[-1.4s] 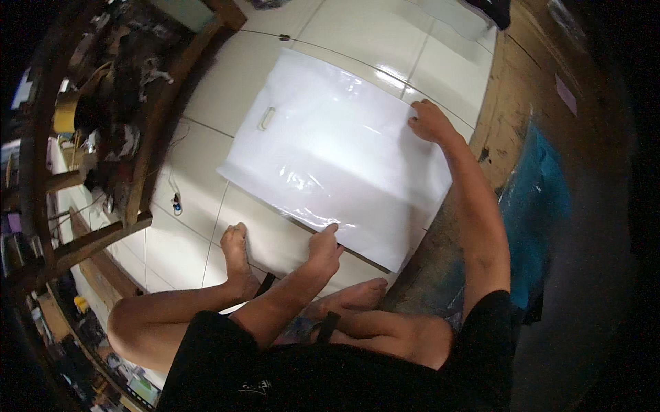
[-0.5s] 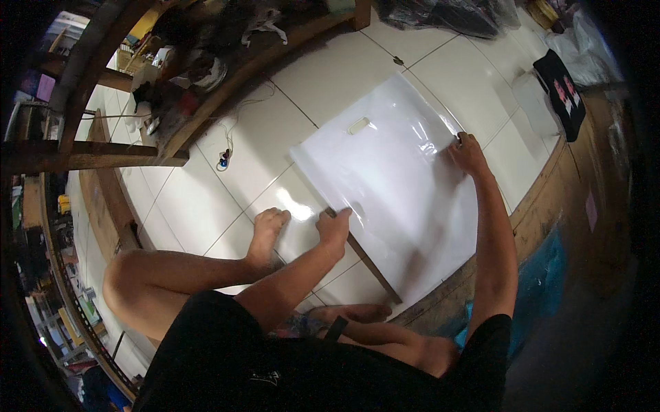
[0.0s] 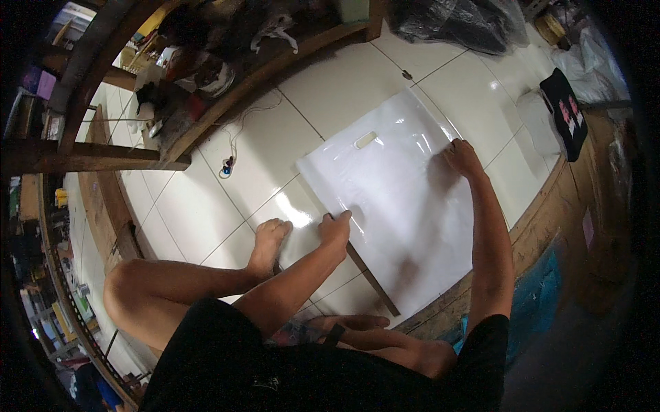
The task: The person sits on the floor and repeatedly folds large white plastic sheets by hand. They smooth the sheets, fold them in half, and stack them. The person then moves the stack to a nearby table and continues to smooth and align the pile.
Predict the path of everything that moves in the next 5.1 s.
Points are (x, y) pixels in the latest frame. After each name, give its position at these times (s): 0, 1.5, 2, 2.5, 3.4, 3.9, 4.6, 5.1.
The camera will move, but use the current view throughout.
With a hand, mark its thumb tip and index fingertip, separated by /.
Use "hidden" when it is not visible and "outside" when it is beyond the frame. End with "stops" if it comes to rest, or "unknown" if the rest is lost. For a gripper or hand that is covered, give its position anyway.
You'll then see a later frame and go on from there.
stack of white plastic bags: (394, 198) (402, 204) (402, 198) (406, 199) stops
left hand: (349, 212)/(338, 216) (389, 282)/(392, 286) (372, 276)/(366, 280) (359, 137)/(345, 117) (361, 134)/(344, 121) (351, 137)/(343, 120) (425, 230)/(429, 217) (402, 203)/(408, 183)
right hand: (447, 150)/(452, 148) (481, 218)/(488, 219) (497, 237)/(506, 237) (448, 269)/(449, 278) (445, 269)/(450, 277) (423, 253)/(456, 248) (419, 252)/(453, 241) (417, 253)/(453, 243)

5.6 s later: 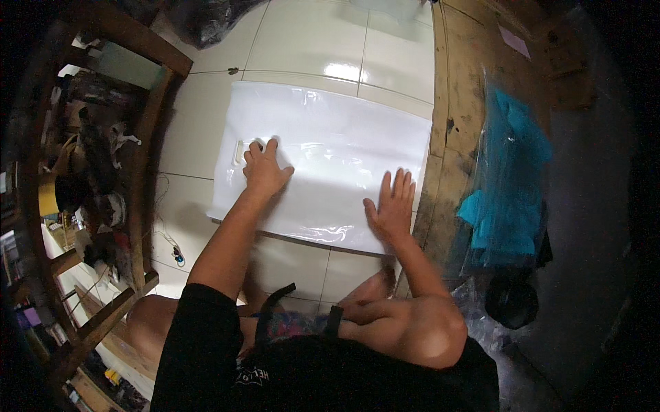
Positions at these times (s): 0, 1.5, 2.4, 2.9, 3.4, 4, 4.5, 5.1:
left hand: (290, 172)/(275, 141) (247, 201)/(236, 188) (252, 216)/(246, 204) (331, 232)/(332, 218) (274, 219)/(268, 202) (261, 213)/(235, 188) (341, 198)/(334, 183) (261, 179)/(247, 161)
right hand: (365, 203)/(390, 174) (357, 226)/(374, 195) (357, 226)/(374, 196) (356, 225)/(371, 194) (356, 227)/(372, 196) (365, 200)/(386, 167) unknown

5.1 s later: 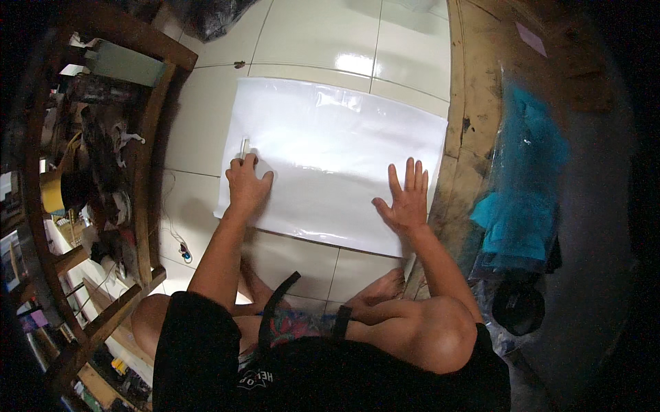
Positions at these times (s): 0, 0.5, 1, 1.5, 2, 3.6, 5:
left hand: (269, 176)/(254, 157) (279, 171)/(268, 156) (349, 152)/(343, 136) (288, 128)/(269, 111) (322, 123)/(310, 103) (356, 118)/(344, 101) (312, 221)/(306, 229)
right hand: (375, 200)/(392, 166) (384, 170)/(405, 138) (380, 172)/(400, 140) (382, 158)/(404, 127) (380, 147)/(398, 115) (379, 154)/(398, 120) (360, 111)/(365, 88)

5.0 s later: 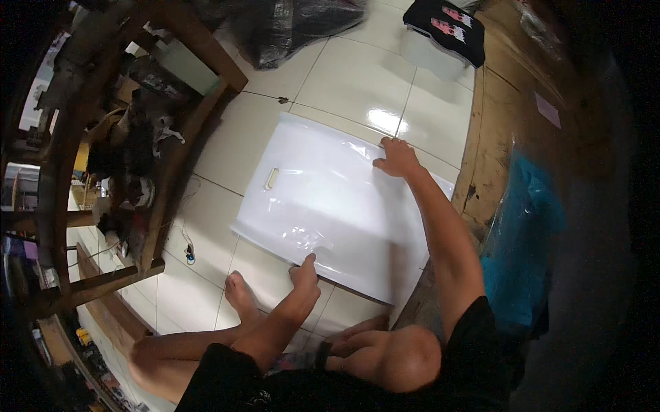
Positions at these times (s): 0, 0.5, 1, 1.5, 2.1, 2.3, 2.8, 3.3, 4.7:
stack of white plastic bags: (340, 206) (339, 201) (341, 203) (342, 204) (340, 203) (338, 205) (330, 210) (310, 231) hidden
left hand: (314, 253)/(306, 259) (313, 249)/(301, 259) (317, 247)/(302, 261) (315, 243)/(311, 248) (316, 241)/(319, 244) (316, 241)/(319, 245) (322, 236)/(323, 243) (303, 246)/(306, 249) unknown
right hand: (376, 161)/(384, 141) (373, 160)/(380, 144) (375, 158)/(378, 143) (365, 161)/(369, 142) (364, 168)/(370, 154) (361, 171)/(368, 161) (359, 187)/(367, 179) (346, 203)/(345, 199) unknown

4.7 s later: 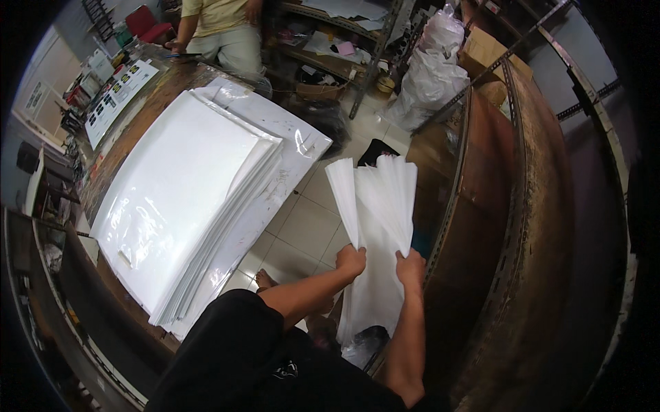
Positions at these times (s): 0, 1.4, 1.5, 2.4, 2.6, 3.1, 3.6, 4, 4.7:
stack of white plastic bags: (379, 247) (145, 161) (139, 171) (143, 183) (145, 185) (158, 173) (168, 167) (172, 172) (176, 197)
left hand: (364, 247)/(355, 250) (130, 185)/(145, 181) (126, 198)/(139, 192) (142, 205)/(157, 204) (142, 209)/(155, 206) (145, 211)/(153, 215) (156, 211)/(163, 214) (170, 217)/(178, 219) (197, 228)/(205, 224)
right hand: (398, 253)/(404, 251) (117, 117)/(113, 113) (109, 133)/(104, 130) (113, 150)/(110, 152) (113, 152)/(110, 153) (115, 154)/(110, 156) (119, 154)/(118, 152) (128, 155)/(125, 153) (146, 153)/(140, 154)

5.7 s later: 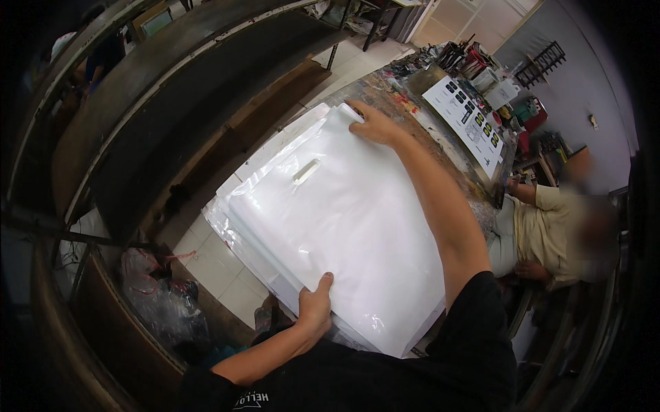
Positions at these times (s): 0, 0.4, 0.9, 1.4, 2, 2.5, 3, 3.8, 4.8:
stack of white plastic bags: (345, 227) (348, 226) (346, 226) (345, 227) (339, 229) (353, 228) (352, 235) (355, 238) (362, 247)
left hand: (329, 273)/(325, 275) (331, 274)/(331, 277) (335, 274)/(334, 277) (337, 277)/(338, 277) (311, 272)/(300, 276) (318, 269)/(304, 271) (317, 269)/(301, 271) (342, 295)/(325, 291) (346, 302)/(337, 299)
right hand: (351, 128)/(347, 106) (350, 127)/(348, 115) (349, 128)/(350, 113) (348, 128)/(351, 114) (348, 126)/(350, 111) (390, 167)/(393, 166) (393, 174)/(394, 168) (416, 199)/(413, 199) (423, 209)/(420, 209)

